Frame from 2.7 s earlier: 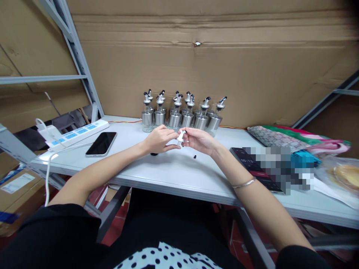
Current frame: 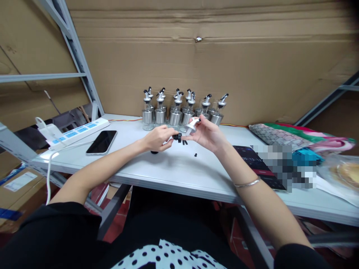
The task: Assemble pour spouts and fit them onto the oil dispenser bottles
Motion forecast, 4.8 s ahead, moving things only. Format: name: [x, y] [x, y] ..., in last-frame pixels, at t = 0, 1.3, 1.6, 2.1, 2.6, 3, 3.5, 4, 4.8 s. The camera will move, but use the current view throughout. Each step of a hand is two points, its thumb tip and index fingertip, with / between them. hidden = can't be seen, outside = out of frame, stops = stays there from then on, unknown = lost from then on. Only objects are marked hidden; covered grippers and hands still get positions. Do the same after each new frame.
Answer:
silver pour spout: [192, 125] [186, 128] [184, 128] [185, 130] [183, 133] [183, 133] [183, 131] [181, 128] [177, 131]
left hand: [172, 140]/[179, 136] [176, 140]/[176, 138] [177, 141]/[175, 134] [177, 143]/[185, 130] [177, 144]/[185, 133] [177, 142]/[182, 133] [178, 139]/[183, 131] [176, 133]/[181, 126] [175, 139]/[171, 139]
right hand: [198, 114]/[191, 122] [194, 119]/[188, 122] [190, 120]/[186, 124] [188, 121]/[185, 127] [186, 124]/[185, 129] [185, 124]/[185, 129] [185, 124]/[185, 129] [182, 129]/[182, 127] [178, 140]/[179, 133]

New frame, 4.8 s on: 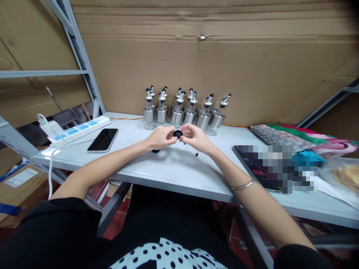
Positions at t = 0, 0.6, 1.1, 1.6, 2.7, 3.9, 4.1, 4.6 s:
black ribbed stopper: [178, 134] [177, 135] [179, 133] hidden [171, 137] stops
small black lever: [185, 141] [185, 141] [185, 141] [185, 141] [186, 136] [182, 130] stops
left hand: [176, 138]/[172, 138] [175, 139]/[170, 138] [178, 138]/[177, 131] [174, 136]/[178, 134] [173, 143]/[181, 123] [172, 141]/[182, 126] stops
right hand: [179, 139]/[180, 132] [179, 141]/[182, 135] [180, 139]/[186, 131] [188, 134]/[181, 132] [190, 140]/[191, 141] [181, 133]/[187, 133] stops

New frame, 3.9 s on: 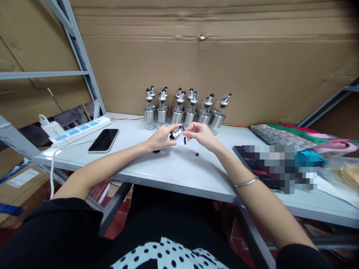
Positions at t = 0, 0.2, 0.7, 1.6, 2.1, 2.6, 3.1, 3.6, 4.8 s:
right hand: [182, 133]/[188, 133] [180, 135]/[186, 134] [180, 135]/[185, 134] [180, 134]/[183, 135] [177, 135]/[182, 138] [178, 135]/[182, 139] [179, 135]/[181, 138] [182, 133]/[175, 135] [179, 133]/[179, 140]

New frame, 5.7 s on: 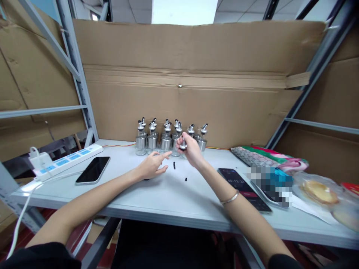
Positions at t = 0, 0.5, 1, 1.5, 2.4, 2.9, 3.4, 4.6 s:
silver pour spout: [183, 143] [182, 129] [181, 116] [181, 105] [173, 136] [172, 144] [170, 150] [192, 134]
silver pour spout: hidden hidden [164, 168] hidden hidden hidden hidden [154, 163]
black ribbed stopper: [183, 148] hidden hidden hidden [174, 144] [172, 151] [171, 156] hidden
small black lever: hidden hidden hidden hidden [179, 129] [176, 137] [176, 144] hidden
glass and steel oil bottle: hidden hidden hidden [174, 129] [169, 169] [169, 169] [168, 170] [188, 152]
left hand: [167, 167]/[173, 153] [165, 167]/[169, 165] [165, 169]/[168, 168] [169, 165]/[162, 142] [173, 179]/[173, 160] [173, 180]/[172, 160] [173, 180]/[172, 161] [152, 165]/[157, 162]
right hand: [182, 131]/[182, 141] [185, 120]/[183, 120] [188, 126]/[185, 124] [175, 111]/[183, 110] [169, 128]/[169, 136] [167, 136]/[170, 136] [169, 142]/[172, 142] [189, 149]/[190, 145]

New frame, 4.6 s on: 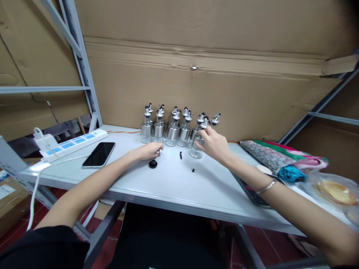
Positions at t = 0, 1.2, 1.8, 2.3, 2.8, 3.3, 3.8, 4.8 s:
silver pour spout: [160, 152] [171, 147] [175, 156] [175, 158] [175, 157] [176, 156] [175, 156] [181, 152]
tiny black spout cap: [193, 170] [193, 170] [193, 170] [193, 169] [183, 154] [181, 149] [181, 147] hidden
glass and steel oil bottle: [198, 143] [197, 134] stops
left hand: [157, 153]/[162, 151] [173, 142]/[169, 148] [177, 169]/[169, 158] [178, 170]/[166, 161] [178, 168]/[166, 161] [177, 168]/[167, 160] [178, 167]/[167, 160] [163, 165]/[156, 163]
right hand: [198, 139]/[199, 135] [173, 149]/[172, 148] [176, 149]/[178, 156] [197, 173]/[194, 170] [184, 158]/[184, 155] [181, 150]/[181, 150] [178, 144]/[173, 149] [181, 140]/[179, 148]

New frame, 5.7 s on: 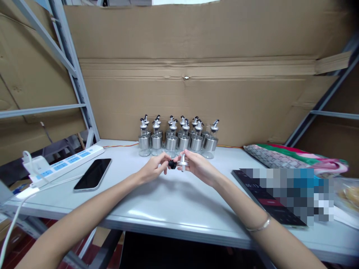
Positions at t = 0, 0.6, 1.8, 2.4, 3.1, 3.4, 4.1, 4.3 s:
silver pour spout: [183, 161] [185, 158] [178, 158] [174, 157] [174, 160] stops
left hand: [169, 162]/[172, 164] [170, 167]/[174, 166] [169, 170]/[178, 158] [170, 168]/[174, 157] [172, 172]/[174, 163] [173, 171]/[174, 163] [174, 168]/[176, 158] [175, 170]/[174, 156]
right hand: [183, 150]/[179, 158] [187, 146]/[182, 154] [181, 153]/[178, 152] [175, 170]/[174, 158] [177, 172]/[177, 164] [178, 172]/[178, 164] [176, 168]/[173, 160] [176, 170]/[172, 161]

